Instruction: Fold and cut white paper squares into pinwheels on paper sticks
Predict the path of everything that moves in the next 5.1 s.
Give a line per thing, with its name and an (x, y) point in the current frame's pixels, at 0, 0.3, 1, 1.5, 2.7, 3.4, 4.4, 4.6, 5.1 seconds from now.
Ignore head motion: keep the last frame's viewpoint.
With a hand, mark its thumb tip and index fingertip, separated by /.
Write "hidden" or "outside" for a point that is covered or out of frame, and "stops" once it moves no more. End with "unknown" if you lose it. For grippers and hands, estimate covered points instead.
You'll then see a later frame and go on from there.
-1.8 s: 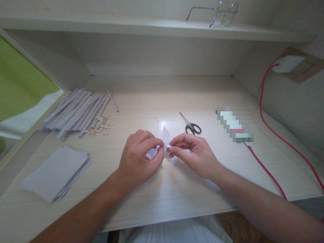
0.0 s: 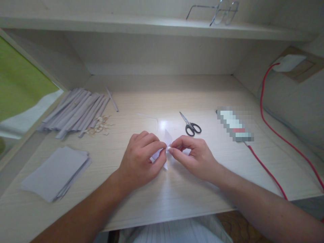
white paper pinwheel: (167, 148) (168, 150) (168, 149) (168, 149) (164, 138) (167, 142) (168, 141) (169, 140) (169, 144)
left hand: (163, 150)/(167, 151) (164, 150)/(167, 152) (165, 151)/(168, 152) (165, 150)/(168, 152) (153, 139)/(156, 137) (158, 143)/(165, 143) (162, 145)/(165, 147) stops
right hand: (171, 150)/(171, 153) (172, 150)/(170, 152) (170, 150)/(170, 153) (170, 151)/(170, 154) (173, 139)/(176, 142) (171, 145)/(172, 147) (173, 147)/(172, 149) stops

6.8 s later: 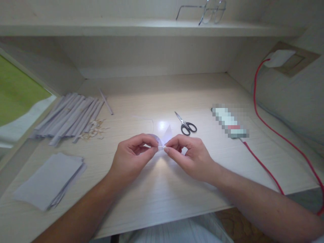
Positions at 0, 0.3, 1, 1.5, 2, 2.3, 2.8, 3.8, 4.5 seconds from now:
white paper pinwheel: (161, 144) (162, 145) (162, 151) (161, 155) (162, 154) (161, 153) (161, 151) (160, 148) (162, 146)
left hand: (159, 149)/(158, 147) (159, 148)/(160, 147) (158, 149)/(162, 151) (159, 153)/(160, 154) (158, 150)/(159, 152) (157, 148)/(161, 150) stops

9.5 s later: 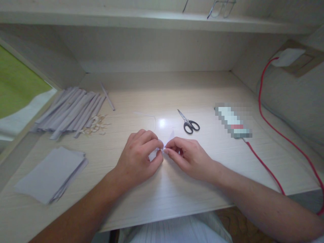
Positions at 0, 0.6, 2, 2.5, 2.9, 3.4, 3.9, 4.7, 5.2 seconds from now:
white paper pinwheel: (164, 148) (163, 149) (165, 136) (168, 138) (169, 138) (168, 144) (169, 149) (167, 147) (166, 146)
left hand: (159, 149)/(163, 151) (160, 149)/(163, 150) (165, 141)/(170, 142) (166, 144)/(170, 138) (165, 142)/(164, 137) (163, 148)/(165, 143) (166, 153)/(167, 150) (162, 149)/(165, 147) (164, 149)/(165, 148)
right hand: (167, 151)/(167, 154) (166, 150)/(166, 154) (174, 142)/(173, 145) (174, 146)/(174, 149) (174, 144)/(174, 149) (170, 150)/(172, 154) (169, 153)/(171, 155) (169, 149)/(171, 153) (170, 150)/(171, 151)

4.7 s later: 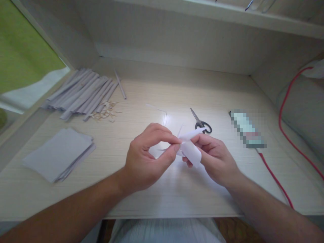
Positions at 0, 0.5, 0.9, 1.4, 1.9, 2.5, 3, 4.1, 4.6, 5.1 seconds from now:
white paper pinwheel: (184, 145) (183, 144) (183, 142) (178, 141) (177, 140) (177, 139) (179, 138) (178, 143) (177, 145) (180, 147)
left hand: (179, 146)/(183, 145) (180, 146)/(183, 146) (178, 144)/(178, 144) (178, 143)/(176, 143) (178, 142)/(175, 142) (177, 141)/(175, 140) (178, 141)/(175, 139) (175, 145)/(177, 147) (175, 146)/(177, 149) (177, 149)/(178, 152)
right hand: (186, 148)/(186, 151) (187, 149)/(186, 150) (186, 148)/(185, 150) (183, 145)/(184, 148) (181, 145)/(185, 150) (180, 145)/(183, 150) (180, 141)/(185, 147) (183, 145)/(187, 151) stops

